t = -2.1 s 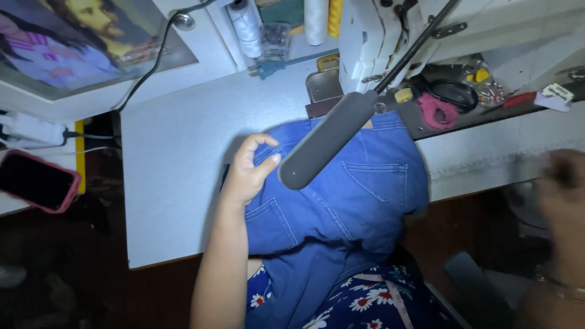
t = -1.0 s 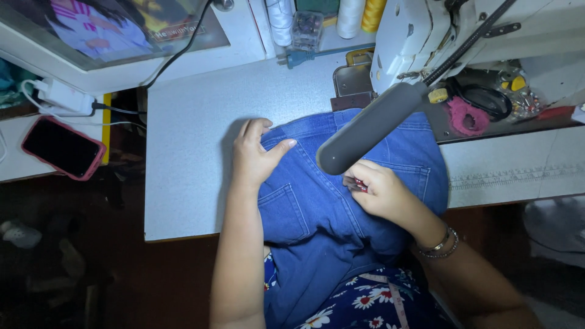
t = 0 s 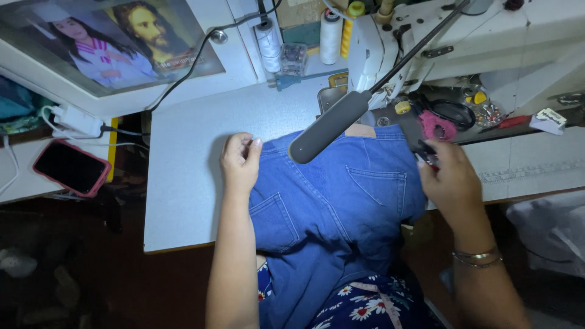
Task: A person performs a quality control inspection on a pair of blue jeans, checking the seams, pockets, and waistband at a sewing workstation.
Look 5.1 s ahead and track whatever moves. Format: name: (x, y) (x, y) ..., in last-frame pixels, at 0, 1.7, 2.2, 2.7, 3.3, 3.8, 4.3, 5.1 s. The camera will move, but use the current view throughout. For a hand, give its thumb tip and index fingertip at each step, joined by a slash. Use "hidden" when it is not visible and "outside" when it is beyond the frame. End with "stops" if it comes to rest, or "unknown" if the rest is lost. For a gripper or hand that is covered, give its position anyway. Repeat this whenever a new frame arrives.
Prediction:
blue jeans: (324, 203) (317, 206) (317, 206) (317, 206) (310, 210) (237, 269) (191, 179) (257, 190)
red thread snips: (427, 155) (454, 175) stops
left hand: (257, 141)/(252, 138) (243, 295)/(229, 290) (202, 283)/(204, 296) (174, 242)/(175, 246) (204, 202)/(208, 201) outside (98, 302)/(110, 299) (250, 199)/(234, 176)

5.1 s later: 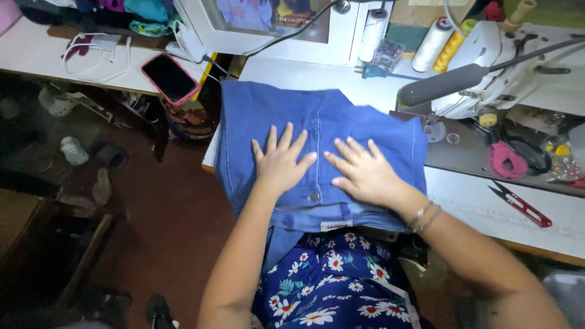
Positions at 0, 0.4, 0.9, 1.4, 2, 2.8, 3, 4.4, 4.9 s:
blue jeans: (318, 151) (316, 120) (316, 121) (315, 125) (318, 125) (318, 125) (319, 125) (312, 121) (312, 119)
red thread snips: (521, 205) (521, 205) (521, 205) (521, 205) (521, 205) (501, 192) (501, 193) hidden (243, 144)
left hand: (312, 154)/(303, 132) (311, 112)/(295, 94) (308, 111)/(293, 94) (234, 157)/(216, 145) (235, 151)/(235, 150) (241, 150)/(232, 145) (236, 149)/(237, 148) (216, 149)/(218, 151) (227, 148)/(228, 152)
right hand: (335, 182)/(328, 156) (335, 140)/(330, 118) (313, 194)/(305, 159) (318, 195)/(310, 164) (317, 194)/(310, 163) (499, 200)/(518, 182) (508, 204)/(514, 190) (236, 150)/(245, 147) (237, 149)/(237, 144)

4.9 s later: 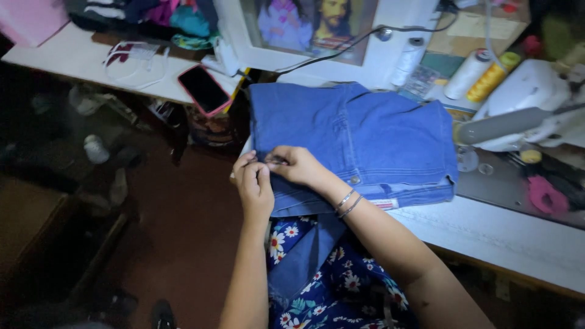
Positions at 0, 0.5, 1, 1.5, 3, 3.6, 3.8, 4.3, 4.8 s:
blue jeans: (349, 142) (349, 151) (346, 145) (340, 152) (353, 141) (345, 154) (349, 158) (345, 148) (354, 156)
red thread snips: (277, 162) (441, 216) (516, 249) outside (542, 236) stops
left hand: (261, 165)/(261, 169) (363, 190)/(362, 175) (378, 205)/(371, 173) (380, 214)/(385, 187) (391, 245)/(390, 211) (354, 242)/(346, 211) (352, 238)/(340, 206) (300, 185)/(291, 158) (281, 194)/(270, 188)
right hand: (269, 166)/(268, 160) (418, 203)/(413, 207) outside (561, 282)/(572, 264) outside (549, 272)/(544, 270) (445, 224)/(443, 211) (438, 187)/(427, 181) (481, 196)/(462, 172)

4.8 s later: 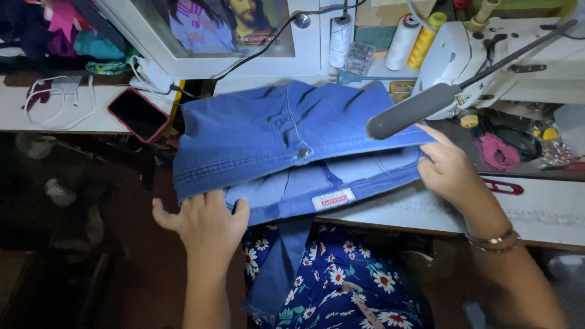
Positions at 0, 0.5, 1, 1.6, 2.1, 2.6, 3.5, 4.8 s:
blue jeans: (297, 146) (232, 188) outside outside outside (65, 325) (88, 322) outside
left hand: (233, 202)/(219, 198) (159, 276)/(121, 251) outside outside outside outside outside outside
right hand: (427, 158)/(406, 138) (356, 213)/(349, 162) (42, 169)/(57, 155) outside/(12, 162) outside/(67, 179) (118, 210)/(62, 197) (166, 238)/(118, 239) outside

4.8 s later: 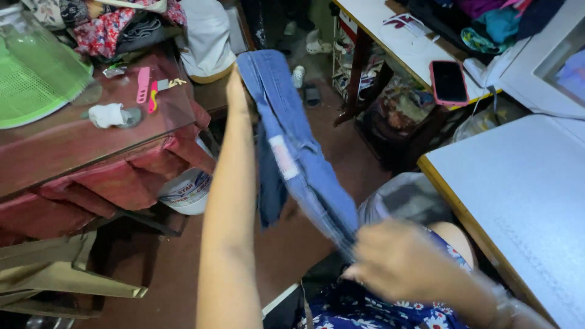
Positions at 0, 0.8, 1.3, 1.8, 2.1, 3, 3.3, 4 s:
blue jeans: (292, 151) (318, 156) (348, 170) (328, 172) (342, 169) (326, 155) (325, 155) (331, 170)
left hand: (246, 59)/(241, 48) (285, 64)/(290, 60) (276, 109)/(285, 105) (262, 143)/(274, 115) (274, 161)/(289, 130) (252, 132)/(261, 121) (242, 117)/(243, 119) (251, 160)/(264, 147)
right hand: (349, 266)/(374, 265) (339, 308)/(337, 300) (433, 168)/(439, 178) (406, 177)/(402, 161) (405, 156)/(417, 142) (419, 148)/(403, 125) (433, 145)/(402, 141) (414, 171)/(404, 157)

